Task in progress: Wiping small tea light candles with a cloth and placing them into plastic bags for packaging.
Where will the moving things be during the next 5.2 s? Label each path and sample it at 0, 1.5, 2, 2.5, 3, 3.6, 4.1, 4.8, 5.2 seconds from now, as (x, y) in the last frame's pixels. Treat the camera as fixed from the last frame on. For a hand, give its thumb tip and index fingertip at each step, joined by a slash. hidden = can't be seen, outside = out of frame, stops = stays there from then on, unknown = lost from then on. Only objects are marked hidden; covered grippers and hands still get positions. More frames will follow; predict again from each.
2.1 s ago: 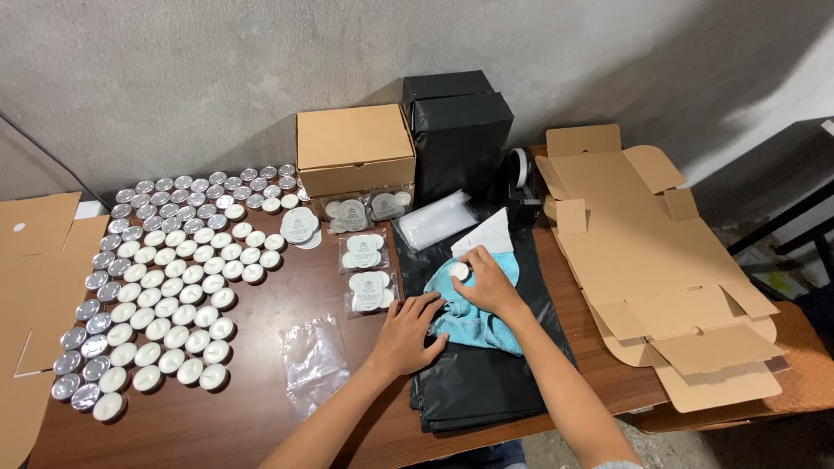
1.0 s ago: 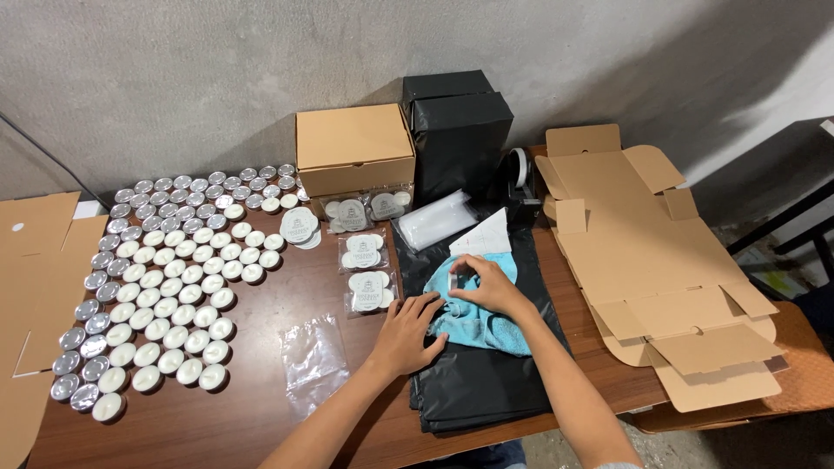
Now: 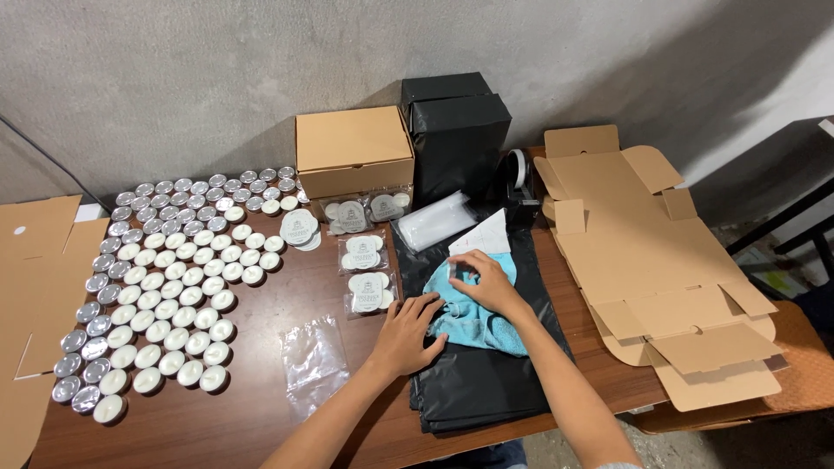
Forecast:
white tea light candle: (455, 271) (448, 281) (455, 269) (457, 275) (450, 281) (454, 270) (450, 275) (446, 275) (412, 287)
left hand: (444, 335)/(443, 303) (444, 334)/(443, 305) (444, 334)/(444, 304) (445, 334)/(443, 304) (444, 334)/(443, 304) (443, 334)/(443, 303) (443, 333)/(444, 303) (339, 377)/(330, 369) (328, 395)/(317, 360)
right hand: (450, 280)/(448, 261) (447, 300)/(449, 273) (448, 281)/(453, 268) (449, 292)/(449, 270) (445, 297)/(449, 276) (446, 281)/(454, 263) (450, 287)/(449, 258) (449, 282)/(450, 262) (432, 288)/(430, 264)

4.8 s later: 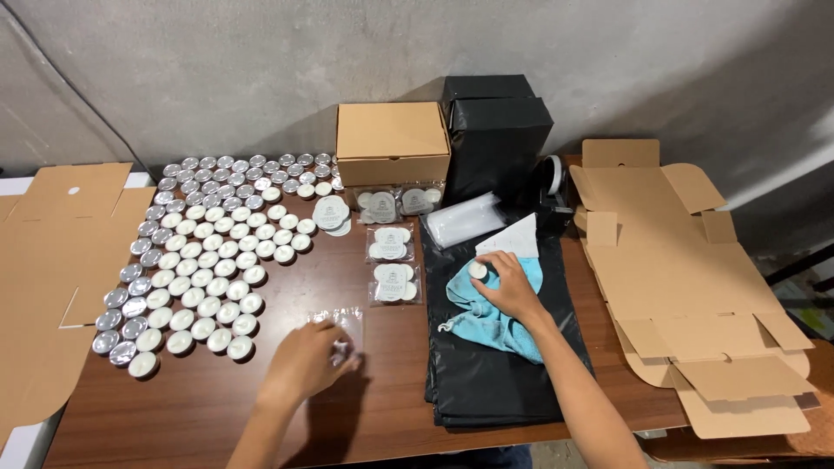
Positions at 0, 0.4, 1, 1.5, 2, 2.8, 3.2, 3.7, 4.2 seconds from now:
white tea light candle: (478, 270) (457, 272) (364, 360) (351, 363) (358, 351) (350, 313) stops
small clear plastic bag: (331, 341) (331, 331) (336, 318) (333, 313) (334, 310) (335, 305) (347, 319) (351, 328) (347, 337)
left hand: (357, 361)/(349, 351) (344, 377)/(337, 342) (347, 361)/(345, 352) (344, 352)/(341, 336) (339, 352)/(340, 343) (341, 347)/(340, 343) (354, 366)/(358, 364) (357, 375)/(360, 373) (358, 386)/(363, 380)
right hand: (472, 281)/(475, 261) (456, 284)/(456, 260) (371, 374)/(359, 337) (358, 374)/(353, 356) (364, 358)/(363, 344) (366, 358)/(371, 343) (369, 349)/(372, 334) (363, 353)/(372, 328) (360, 361)/(365, 329)

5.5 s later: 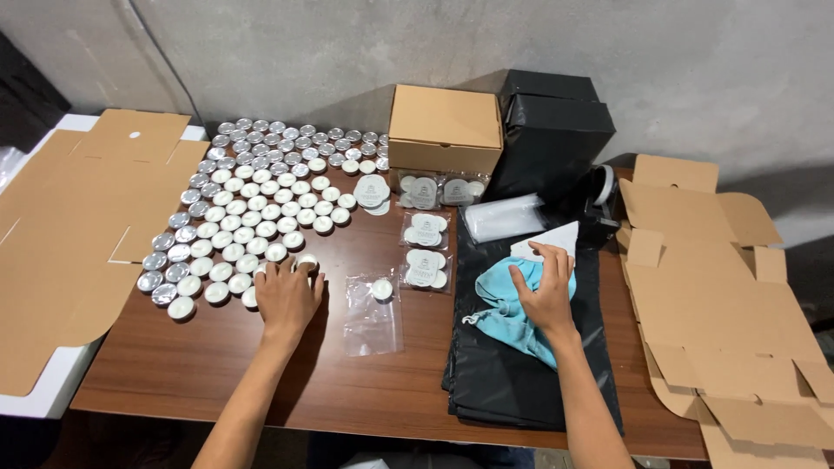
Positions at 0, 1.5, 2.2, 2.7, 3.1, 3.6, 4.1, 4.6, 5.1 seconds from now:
white tea light candle: (306, 264) (504, 277) (508, 275) (506, 277) (517, 277) (524, 272) stops
left hand: (321, 277)/(310, 268) (497, 334)/(492, 293) stops
right hand: (510, 265)/(528, 245) (496, 286)/(505, 271) (498, 285)/(506, 269) (499, 291)/(506, 269) (507, 282)/(511, 273) (514, 282)/(520, 265) (508, 283)/(514, 271) (511, 278)/(515, 275) (510, 283)/(517, 266)

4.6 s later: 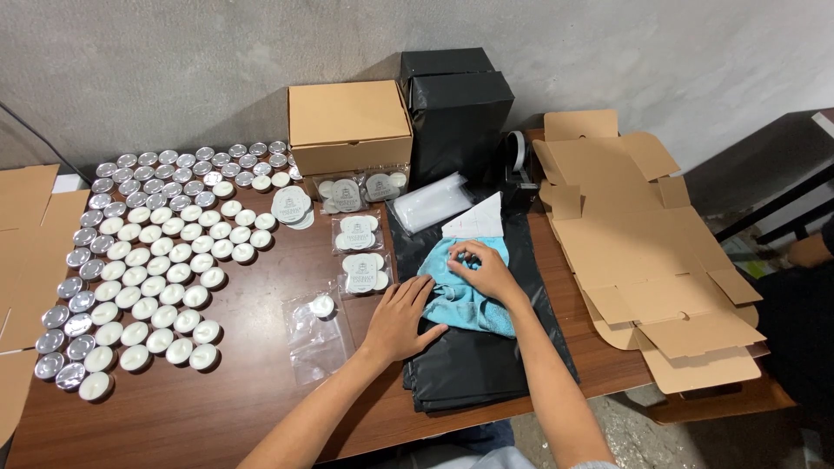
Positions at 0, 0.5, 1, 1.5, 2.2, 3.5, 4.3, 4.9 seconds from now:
right hand: (448, 263)/(451, 259) (448, 268)/(451, 250) (439, 273)/(442, 256) (448, 260)/(452, 246) (446, 269)/(446, 246) (441, 271)/(449, 248) (439, 268)/(448, 246) (453, 261)/(457, 238)

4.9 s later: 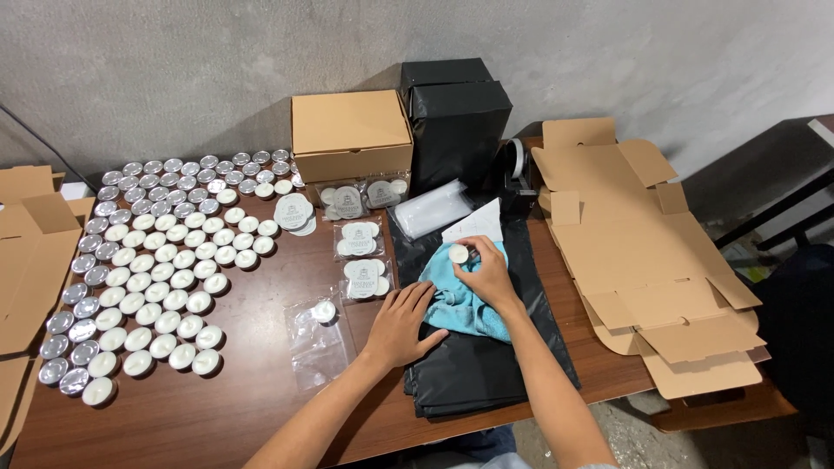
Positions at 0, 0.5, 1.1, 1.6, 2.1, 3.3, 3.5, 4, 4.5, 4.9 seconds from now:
white tea light candle: (459, 254) (447, 268) (454, 261) (447, 266) (446, 266) (450, 260) (452, 264) (451, 263) (448, 273) (454, 265)
right hand: (453, 266)/(457, 243) (444, 280)/(441, 257) (446, 274)/(449, 252) (441, 279)/(444, 256) (440, 276)/(445, 256) (443, 266)/(453, 254) (442, 274)/(449, 259) (444, 272)/(449, 255) (449, 285)/(449, 262) (446, 276)/(450, 263)

